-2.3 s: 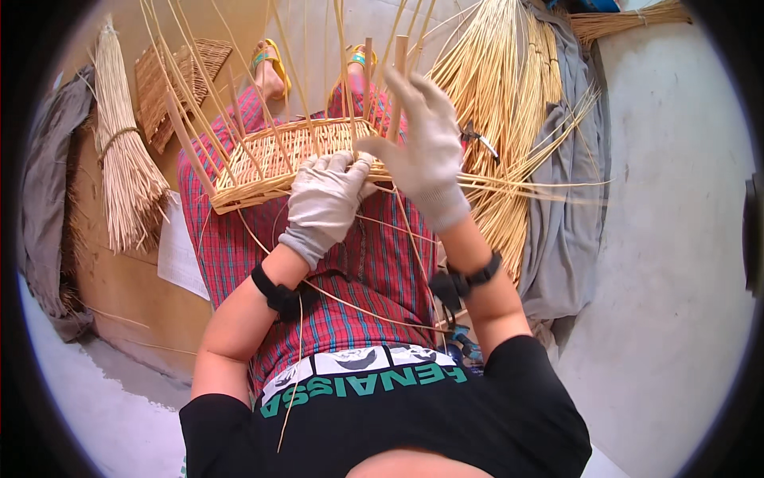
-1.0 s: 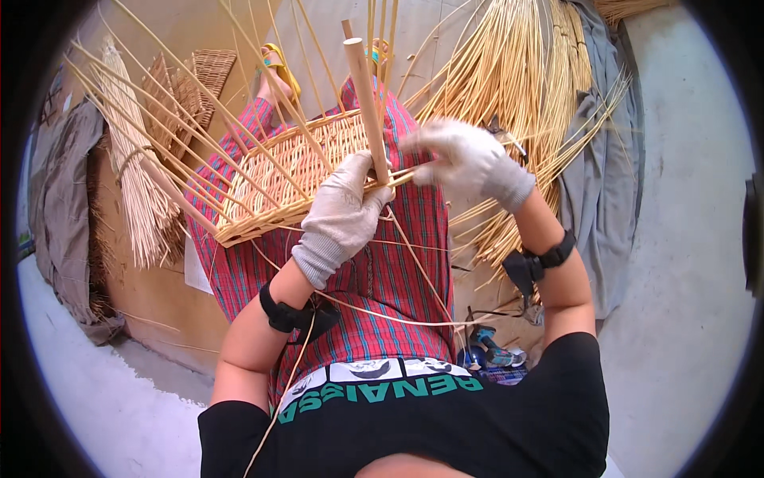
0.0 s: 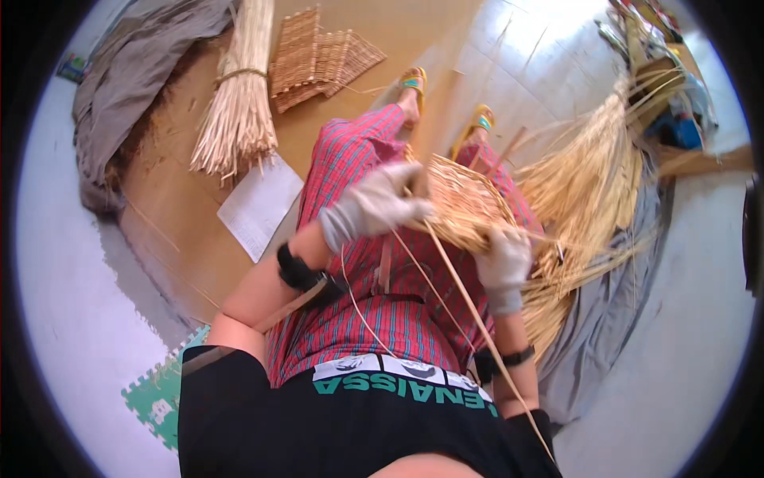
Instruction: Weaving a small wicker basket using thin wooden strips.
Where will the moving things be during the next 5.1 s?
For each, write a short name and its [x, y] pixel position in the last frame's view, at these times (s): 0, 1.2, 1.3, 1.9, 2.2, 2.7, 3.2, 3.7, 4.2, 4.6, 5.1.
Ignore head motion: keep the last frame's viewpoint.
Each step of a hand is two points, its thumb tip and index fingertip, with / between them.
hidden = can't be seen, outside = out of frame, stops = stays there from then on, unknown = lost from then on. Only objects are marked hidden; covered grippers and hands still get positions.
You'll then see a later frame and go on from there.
wicker basket with upright stakes: [463, 203] [435, 196] [434, 195] [450, 201] [439, 195] [438, 196] [438, 192] [425, 186] [423, 185] [426, 187] [418, 177]
left hand: [430, 210]/[427, 196] [407, 197]/[400, 187] [406, 197]/[399, 188] [405, 199]/[399, 189] [410, 201]/[394, 187] [412, 194]/[391, 182] [407, 202]/[378, 168] [430, 222]/[455, 199] [449, 224]/[461, 213] [449, 235]/[467, 189] [438, 216]/[457, 195]
right hand: [477, 241]/[483, 228] [450, 160]/[462, 123] [462, 171]/[472, 139] [416, 181]/[425, 160] [472, 190]/[495, 165] [433, 230]/[462, 185] [518, 207]/[518, 198] [502, 202]/[511, 186] [468, 148]/[470, 149] [514, 169]/[526, 138] [469, 166]/[488, 137]

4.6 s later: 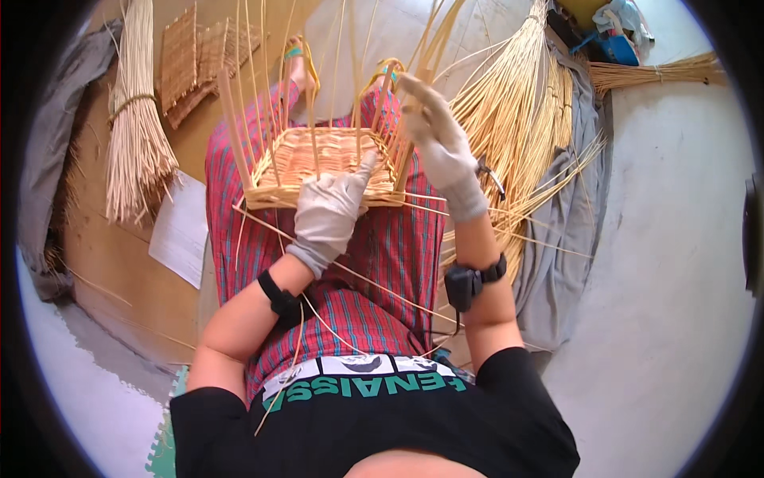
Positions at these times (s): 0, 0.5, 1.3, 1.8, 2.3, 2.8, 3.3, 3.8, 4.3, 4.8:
wicker basket with upright stakes: [325, 165] [309, 160] [326, 152] [334, 177] [347, 177] [348, 173] [340, 173] [347, 173] stops
left hand: [365, 208]/[369, 155] [344, 193]/[360, 164] [380, 190]/[380, 161] [344, 217]/[330, 186] [292, 194]/[292, 168] [279, 183]/[283, 160] [283, 186]/[282, 175] [287, 187]/[285, 175] [303, 185]/[288, 182] [295, 195]/[282, 176]
right hand: [416, 120]/[423, 81] [361, 131]/[378, 91] [404, 184]/[406, 166] [381, 204]/[408, 151] [376, 215]/[400, 173] [331, 209]/[337, 190] [317, 154]/[322, 112] [321, 213]/[315, 187] [326, 132]/[338, 90] [346, 273]/[335, 239]

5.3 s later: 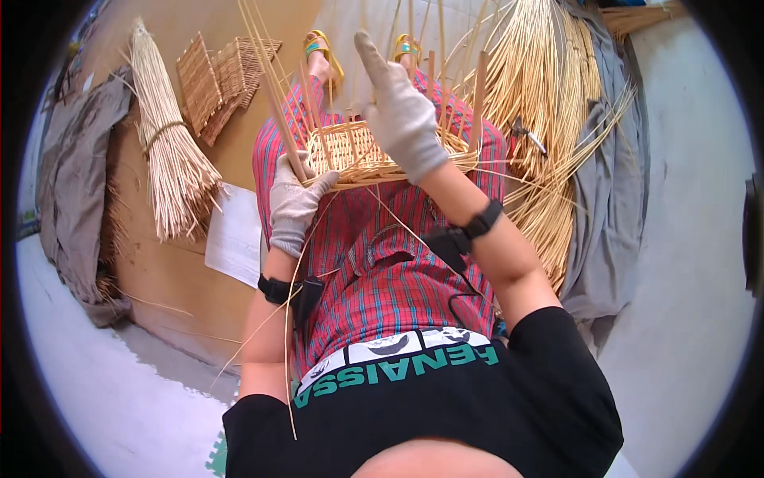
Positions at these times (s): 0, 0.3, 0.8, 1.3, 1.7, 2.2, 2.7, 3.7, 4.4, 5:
wicker basket with upright stakes: [376, 153] [398, 145] [353, 127] [349, 138] [376, 129] [379, 136] [377, 138] [387, 141] stops
red-handled pruning shears: [525, 137] [525, 137] [525, 137] [509, 127] [515, 147] [507, 210] [517, 192] [462, 168] [427, 169] [410, 173]
bunch of trimmed wicker ends: hidden hidden hidden hidden [492, 217] [475, 164] [485, 153] [460, 250] [452, 263] [468, 251]
left hand: [333, 173]/[305, 159] [353, 176]/[335, 132] [330, 150]/[336, 114] [331, 166]/[342, 125] [388, 178]/[384, 116] [456, 165]/[469, 147] [457, 161]/[452, 146] [470, 249]/[490, 240] [454, 270]/[481, 257] [466, 261]/[494, 249]
right hand: [377, 106]/[371, 56] [521, 203]/[527, 188] [452, 271]/[460, 268] [495, 145]/[524, 128] [510, 161]/[527, 158] [491, 212]/[496, 208] [501, 193]/[504, 190] [467, 192]/[487, 155] [430, 195]/[444, 151] [419, 189]/[429, 162]

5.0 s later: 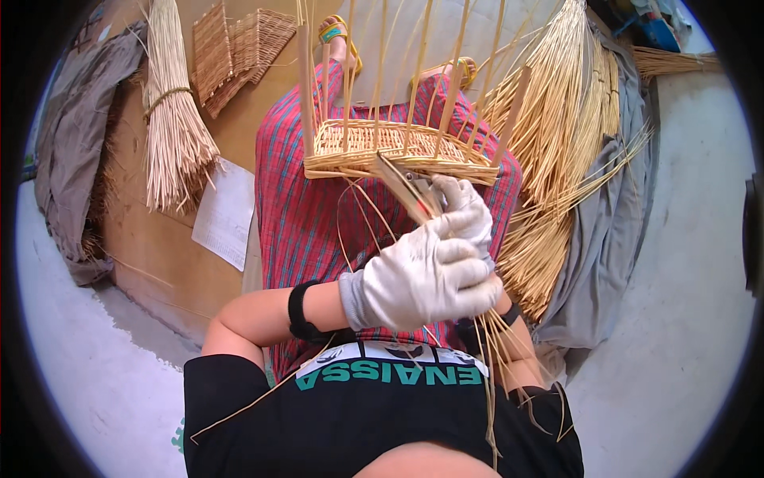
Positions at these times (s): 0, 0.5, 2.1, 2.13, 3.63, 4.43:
wicker basket with upright stakes: [398, 149] [398, 149] [398, 149] [398, 149] [398, 149] [366, 134]
red-handled pruning shears: [418, 191] [426, 207] [228, 266] [226, 254] [313, 250] [514, 226]
bunch of trimmed wicker ends: [460, 269] [351, 226] [163, 200] [164, 199] [217, 317] hidden
left hand: [462, 297]/[493, 291] [335, 236]/[339, 220] [159, 215]/[169, 205] [158, 212]/[168, 202] [201, 327]/[207, 339] [491, 149]/[490, 129]
right hand: [423, 207]/[438, 180] [425, 228]/[438, 193] [229, 293]/[224, 279] [232, 291]/[228, 278] [297, 278]/[287, 253] [499, 217]/[497, 213]

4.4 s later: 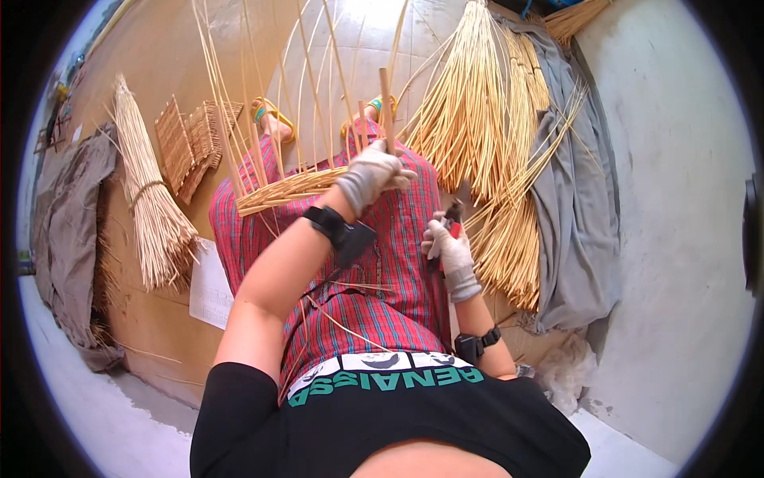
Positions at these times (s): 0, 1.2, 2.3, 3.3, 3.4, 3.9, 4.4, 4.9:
wicker basket with upright stakes: [304, 188] [309, 180] [324, 141] [331, 191] stops
red-handled pruning shears: [452, 223] [423, 164] [462, 140] [420, 283] [388, 301] [328, 246] [325, 242] [407, 203]
thin wicker offcut strips: hidden hidden hidden [341, 283] [341, 283] [325, 310] [325, 308] [169, 266]
left hand: [402, 163]/[401, 147] [274, 154]/[297, 143] [251, 178]/[261, 158] [270, 220]/[263, 198] [269, 221]/[259, 198] [318, 311]/[324, 305] [320, 309]/[326, 303] [166, 248]/[164, 236]
right hand: [433, 220]/[434, 217] [404, 160]/[411, 157] [438, 133]/[445, 122] [410, 310]/[424, 285] [388, 324]/[397, 297] [343, 262]/[347, 238] [337, 254]/[340, 229] [396, 216]/[408, 197]

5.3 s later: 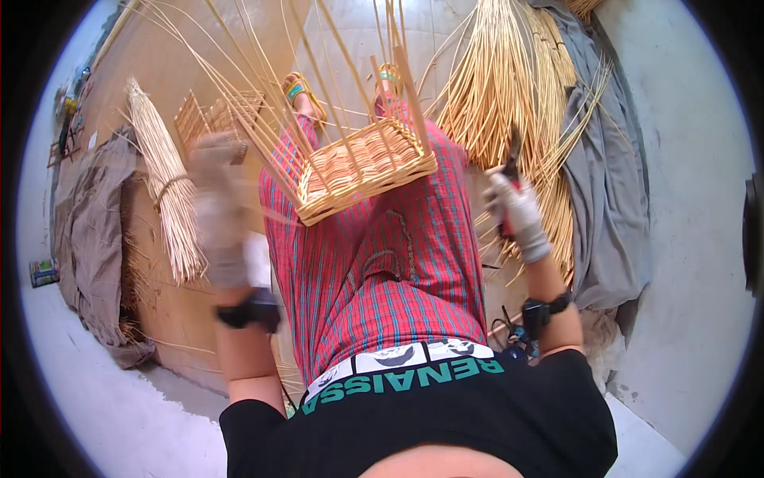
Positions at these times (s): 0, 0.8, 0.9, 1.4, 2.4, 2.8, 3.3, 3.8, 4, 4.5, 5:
wicker basket with upright stakes: [362, 167] [377, 193] [370, 179] [340, 178] [336, 176] [336, 176] [336, 176] [336, 176] [336, 176] [320, 168] [361, 179]
red-handled pruning shears: [511, 179] [502, 143] [472, 155] [466, 204] [444, 171] [416, 174] [350, 186] [505, 176] [580, 196] [502, 212] [474, 175]
thin wicker offcut strips: [245, 206] [262, 240] [271, 241] [481, 180] [443, 213] [419, 215] [389, 269] [420, 231] [405, 146] [395, 151] [281, 233]
left hand: [214, 186]/[219, 170] [265, 221]/[284, 205] [275, 207]/[281, 192] [405, 187]/[420, 165] [403, 216]/[409, 199] [394, 213]/[401, 197] [376, 262]/[381, 245] [379, 216]/[380, 210] [380, 154]/[381, 150] [411, 115]/[406, 107] [291, 202]/[291, 182]
right hand: [493, 173]/[491, 170] [482, 157]/[478, 149] [457, 169]/[454, 156] [453, 212]/[448, 207] [452, 187]/[462, 145] [429, 189]/[430, 150] [365, 203]/[362, 168] [494, 169]/[499, 165] [587, 180]/[584, 166] [491, 207]/[492, 197] [460, 176]/[457, 164]

